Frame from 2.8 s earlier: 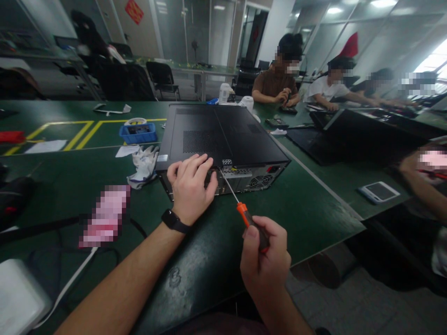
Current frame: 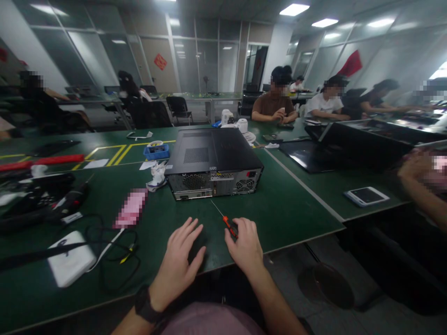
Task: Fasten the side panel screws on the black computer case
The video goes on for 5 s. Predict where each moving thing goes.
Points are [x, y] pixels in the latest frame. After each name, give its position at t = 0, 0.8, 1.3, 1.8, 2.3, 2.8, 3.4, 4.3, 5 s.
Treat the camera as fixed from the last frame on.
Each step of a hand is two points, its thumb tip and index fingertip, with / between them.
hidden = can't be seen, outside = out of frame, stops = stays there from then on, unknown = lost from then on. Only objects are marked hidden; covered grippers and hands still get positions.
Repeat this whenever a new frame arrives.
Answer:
left hand: [200, 248]/[203, 227] [180, 284]/[182, 262] [185, 265]/[187, 247] [188, 253]/[187, 237] stops
right hand: [229, 229]/[232, 222] [233, 231]/[235, 226] [233, 228]/[235, 225] [230, 228]/[233, 226] [229, 228]/[233, 226] [229, 229]/[233, 227] [228, 230]/[232, 228] [257, 166]/[264, 167] [225, 216]/[229, 214]

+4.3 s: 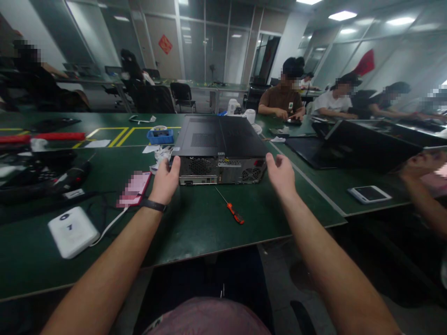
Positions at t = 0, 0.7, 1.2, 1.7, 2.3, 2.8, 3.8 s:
right hand: [267, 154]/[274, 157] [230, 203]/[234, 201] [232, 209]/[235, 208] [234, 209]/[237, 210] [235, 209]/[237, 211] [235, 209]/[236, 211] [234, 214]/[234, 211]

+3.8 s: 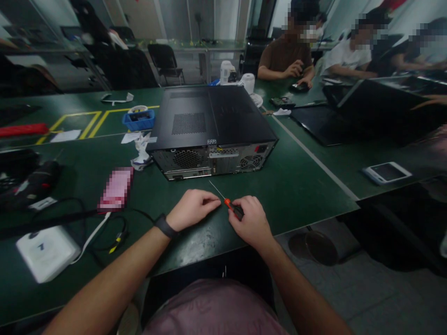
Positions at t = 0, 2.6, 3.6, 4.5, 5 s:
orange-handled screwdriver: [228, 203] [223, 213] stops
black computer case: [212, 130] [218, 136] [284, 134] [302, 128] [296, 128]
left hand: [222, 201]/[223, 204] [160, 152]/[159, 148] [245, 141]/[242, 148] [293, 148]/[283, 126] [290, 151]/[284, 139]
right hand: [232, 210]/[233, 207] [280, 139]/[275, 140] [352, 141]/[341, 142] [340, 145]/[345, 128] [339, 148]/[344, 131]

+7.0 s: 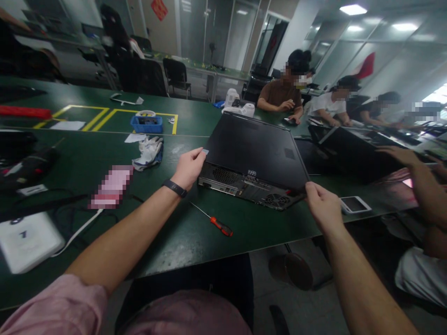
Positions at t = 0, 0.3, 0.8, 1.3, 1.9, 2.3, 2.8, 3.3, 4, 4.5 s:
black computer case: [253, 160] [236, 155] [216, 154] [212, 158] [211, 158] [211, 159] [213, 158] [214, 157] [211, 154] [210, 155]
right hand: [307, 184]/[304, 184] [290, 176]/[286, 177] [272, 170]/[267, 171] [271, 174]/[266, 172] [277, 176]/[281, 167] [223, 186]/[232, 159] [220, 185]/[224, 169] [219, 186]/[231, 166] [217, 188]/[226, 164] [260, 171]/[270, 165]

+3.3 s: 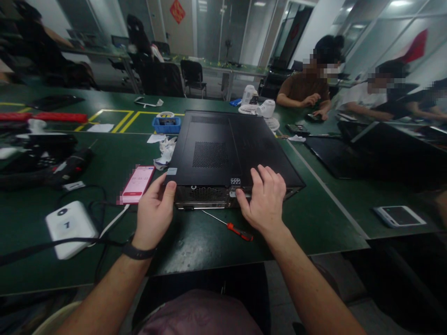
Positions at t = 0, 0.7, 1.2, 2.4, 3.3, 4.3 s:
orange-handled screwdriver: [231, 227] [231, 227] [231, 227] [249, 220] [258, 223] [254, 228]
left hand: [175, 182]/[173, 172] [174, 174]/[173, 168] [174, 173]/[175, 169] [195, 205]/[187, 197] [223, 217]/[223, 218] [225, 211]/[224, 210]
right hand: [239, 190]/[252, 169] [237, 191]/[247, 167] [284, 175]/[295, 167] [254, 227]/[252, 221] [263, 226]/[261, 223] [259, 228]/[258, 225]

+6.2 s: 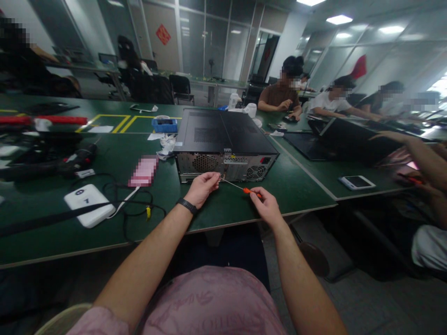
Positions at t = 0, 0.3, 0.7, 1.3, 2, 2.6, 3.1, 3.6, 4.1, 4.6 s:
orange-handled screwdriver: [247, 191] [246, 190] [238, 198] [240, 193] [238, 186] [238, 182] stops
small metal screw: [221, 178] [220, 177] [217, 174] [224, 160] [224, 157] stops
left hand: [222, 175]/[219, 176] [221, 175]/[219, 177] [218, 171]/[216, 175] [225, 158]/[225, 161] [223, 156]/[225, 157] [221, 158]/[221, 163] [211, 158]/[209, 158] [203, 153]/[203, 146] [212, 159]/[209, 146] [213, 159]/[210, 147]
right hand: [251, 193]/[250, 194] [250, 193]/[249, 193] [241, 203]/[240, 202] [242, 201]/[244, 195] [238, 194]/[240, 189] [239, 189]/[239, 185] [239, 188]/[235, 183] [239, 183]/[239, 179] [240, 185]/[241, 181] [240, 186]/[243, 181]

